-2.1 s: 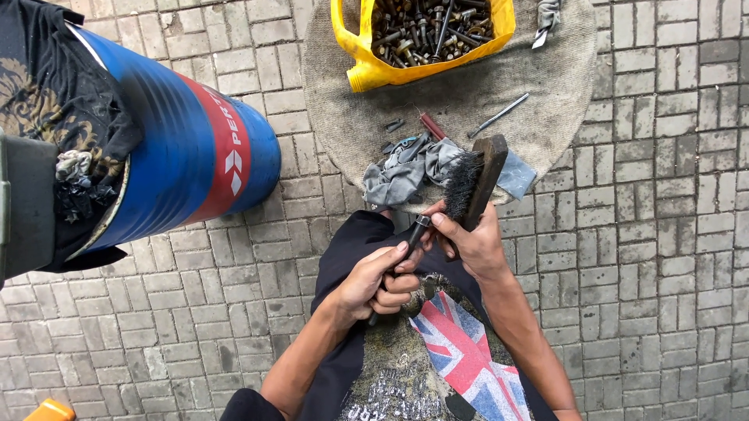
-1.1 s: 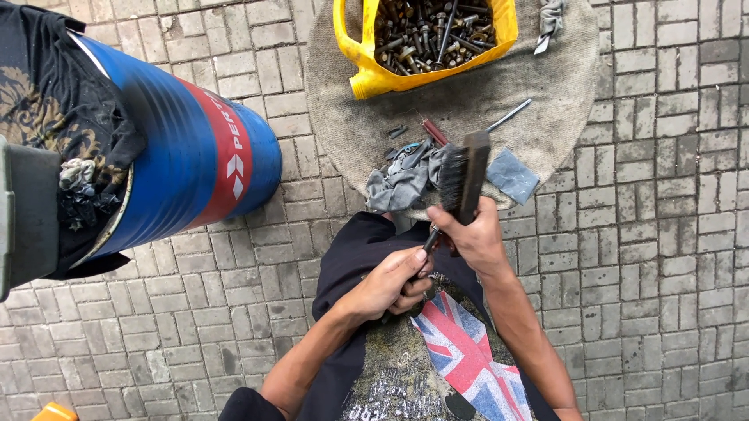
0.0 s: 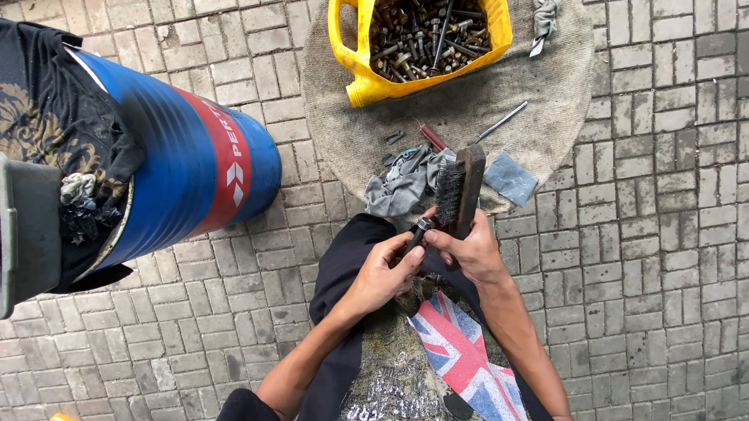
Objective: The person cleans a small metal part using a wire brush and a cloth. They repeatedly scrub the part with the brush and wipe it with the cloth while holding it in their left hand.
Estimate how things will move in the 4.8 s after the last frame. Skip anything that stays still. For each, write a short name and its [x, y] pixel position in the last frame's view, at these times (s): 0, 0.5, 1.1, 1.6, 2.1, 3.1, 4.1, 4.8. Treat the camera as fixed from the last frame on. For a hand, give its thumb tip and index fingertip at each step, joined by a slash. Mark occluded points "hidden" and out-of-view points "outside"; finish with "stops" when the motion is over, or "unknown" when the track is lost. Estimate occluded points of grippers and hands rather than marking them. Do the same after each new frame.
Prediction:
wooden wire brush: [462, 199] [464, 196] [468, 187] [477, 151] [455, 166] stops
long dark metal bolt: [403, 253] [411, 251] [390, 243] [384, 240] [370, 234] [404, 257] hidden [390, 235]
small grey cloth: [435, 168] [435, 168] [435, 168] [435, 168] [434, 182] [422, 270] [431, 269] [449, 271]
left hand: [421, 246]/[423, 258] [417, 248]/[423, 261] [398, 230]/[409, 246] [384, 216]/[397, 241] [371, 216]/[378, 225] [409, 234]/[410, 260] [401, 244]/[407, 246] [398, 238]/[400, 234]
right hand: [429, 235]/[429, 214] [439, 228]/[431, 215] [456, 206]/[457, 205] [473, 169]/[485, 147] [428, 198]/[432, 167] [431, 221]/[425, 209] [426, 224]/[419, 219] [436, 215]/[439, 218]

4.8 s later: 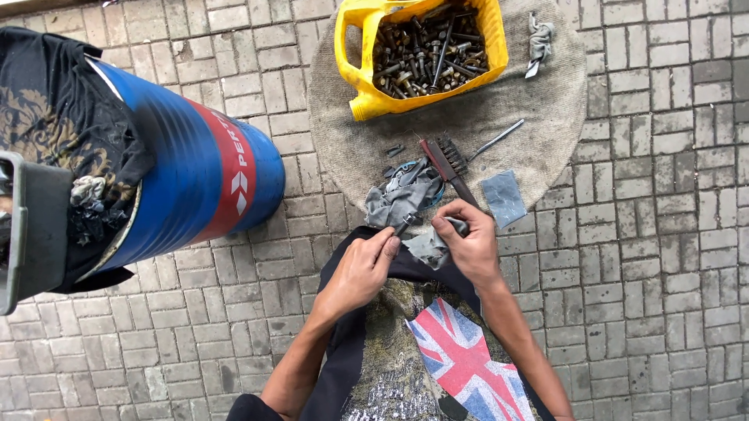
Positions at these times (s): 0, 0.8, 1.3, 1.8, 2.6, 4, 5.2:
long dark metal bolt: [389, 237] [402, 242] [404, 242] [404, 243] [408, 246] [398, 241] [399, 246]
left hand: [396, 240]/[399, 238] [402, 247]/[394, 259] [396, 248]/[389, 260] [401, 250]/[395, 257] [406, 251]/[400, 258] [396, 247]/[394, 247] [405, 247]/[399, 246]
right hand: [433, 219]/[436, 223] [428, 235]/[419, 236] [422, 235]/[414, 236] [423, 221]/[419, 252] [428, 224]/[412, 233] [419, 221]/[403, 220] [419, 218]/[416, 234]

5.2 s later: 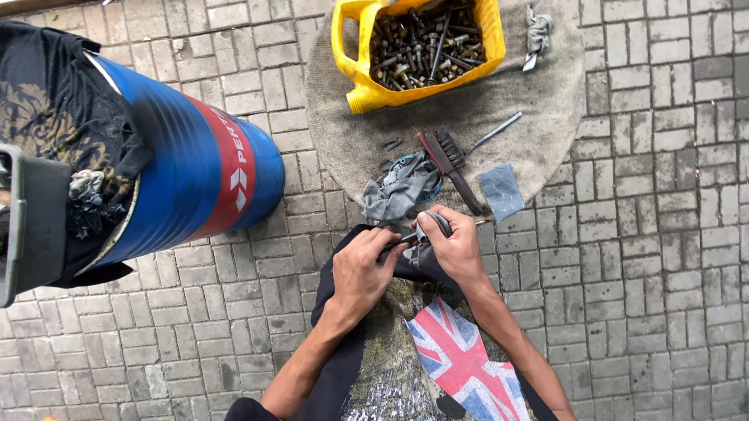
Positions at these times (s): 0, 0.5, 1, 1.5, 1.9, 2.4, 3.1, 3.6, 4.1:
long dark metal bolt: [398, 242] [370, 234] [392, 238] [387, 236] [378, 224] [382, 221] [397, 226] [423, 239] [417, 250]
small grey cloth: [426, 232] [455, 189] [432, 188] stops
left hand: [404, 243]/[398, 242] [379, 227]/[382, 231] [389, 222]/[401, 236] [389, 221]/[399, 229] [385, 223]/[387, 218] [402, 241]/[386, 211] [386, 224]/[368, 205] [386, 252]/[395, 246] [414, 255]/[407, 268]
right hand: [419, 214]/[415, 230] [469, 171]/[462, 163] [421, 219]/[411, 212] [394, 267]/[390, 269] [405, 255]/[402, 269] [418, 243]/[407, 254] [442, 236]/[429, 247] [469, 210]/[455, 233] [430, 219]/[427, 253]

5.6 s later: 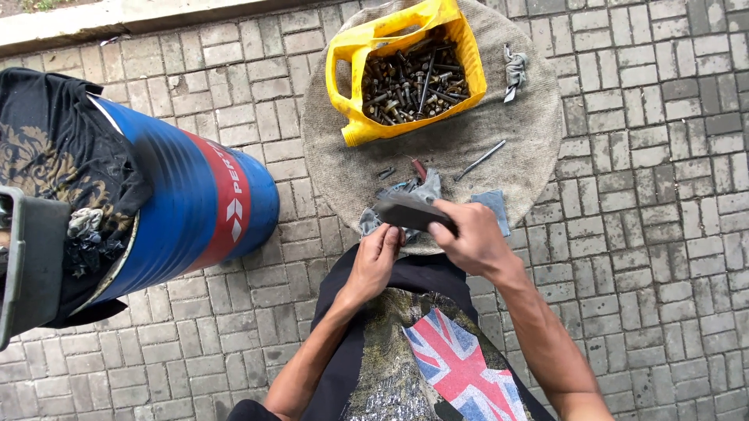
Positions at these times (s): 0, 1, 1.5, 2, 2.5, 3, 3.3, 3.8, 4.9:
wooden wire brush: [427, 216] [434, 216] [427, 220] [452, 212] [463, 205] [456, 223] [460, 210] [463, 212] [422, 217]
long dark metal bolt: [390, 233] hidden hidden [409, 227] [407, 217] [410, 234] [409, 222] [398, 221] hidden
left hand: [395, 226]/[405, 246] [406, 228]/[410, 257] [411, 227]/[413, 263] [404, 227]/[413, 259] [404, 222]/[412, 248] [406, 235]/[416, 239] [402, 228]/[413, 254] [396, 229]/[404, 258] [412, 229]/[415, 251]
right hand: [427, 228]/[441, 233] [430, 224]/[453, 225] [423, 219]/[454, 226] [454, 211]/[470, 227] [466, 205]/[483, 231] [452, 226]/[475, 238] [457, 210]/[476, 233] [464, 213]/[485, 237] [416, 216]/[448, 233]

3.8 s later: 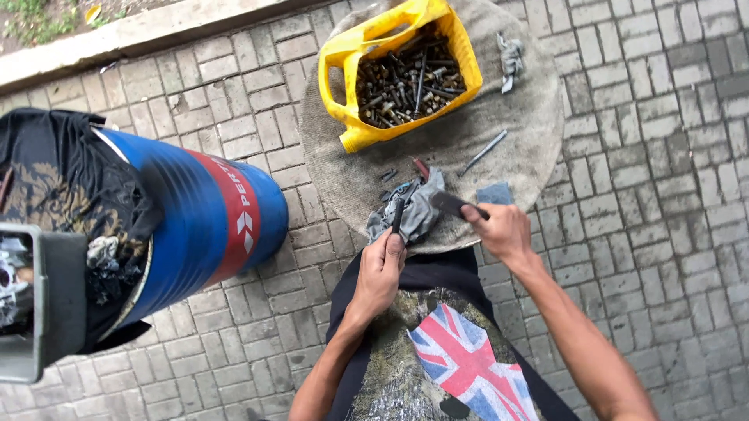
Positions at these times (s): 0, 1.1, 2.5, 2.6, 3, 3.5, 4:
wooden wire brush: [461, 208] [418, 219] [422, 220] [445, 218] [429, 219] [464, 207] [464, 206]
left hand: [394, 233]/[404, 261] [409, 232]/[415, 253] [408, 228]/[409, 255] [404, 230]/[409, 256] [405, 232]/[410, 255] [397, 230]/[406, 256] [391, 242]/[399, 265]
right hand: [463, 209]/[487, 230] [412, 219]/[447, 232] [413, 226]/[445, 228] [434, 222]/[465, 230] [424, 223]/[453, 230] [463, 210]/[491, 231] [467, 206]/[492, 236]

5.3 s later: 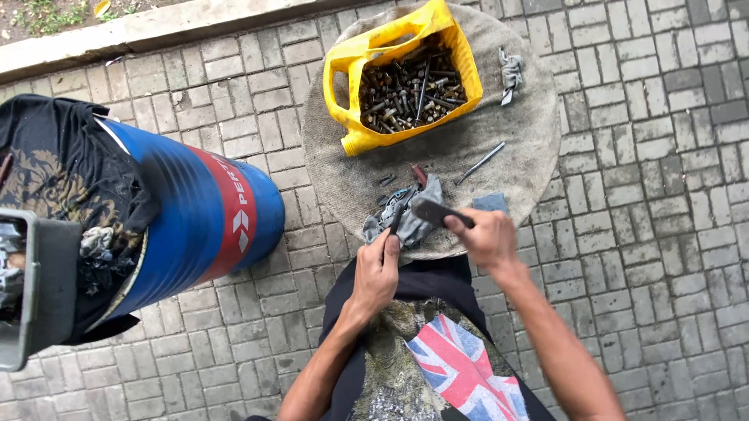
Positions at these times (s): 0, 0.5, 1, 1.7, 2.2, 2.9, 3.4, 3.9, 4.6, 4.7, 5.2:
wooden wire brush: [445, 215] [424, 228] [426, 232] [424, 233] [459, 206] [439, 219] [461, 214] [457, 219] [471, 207] [457, 210] [456, 213]
left hand: [393, 234]/[397, 262] [405, 236]/[407, 264] [408, 236]/[399, 269] [408, 235]/[405, 265] [395, 227]/[401, 251] [403, 232]/[408, 260] [406, 227]/[411, 258] [400, 240]/[408, 254] [397, 230]/[407, 258] [406, 231]/[413, 255] [396, 236]/[405, 259]
right hand: [442, 218]/[468, 237] [417, 233]/[447, 237] [419, 240]/[448, 242] [413, 240]/[449, 247] [465, 211]/[471, 239] [442, 217]/[464, 237] [468, 212]/[486, 239] [463, 221]/[487, 236] [476, 204]/[499, 234] [465, 212]/[472, 228] [459, 211]/[483, 230]

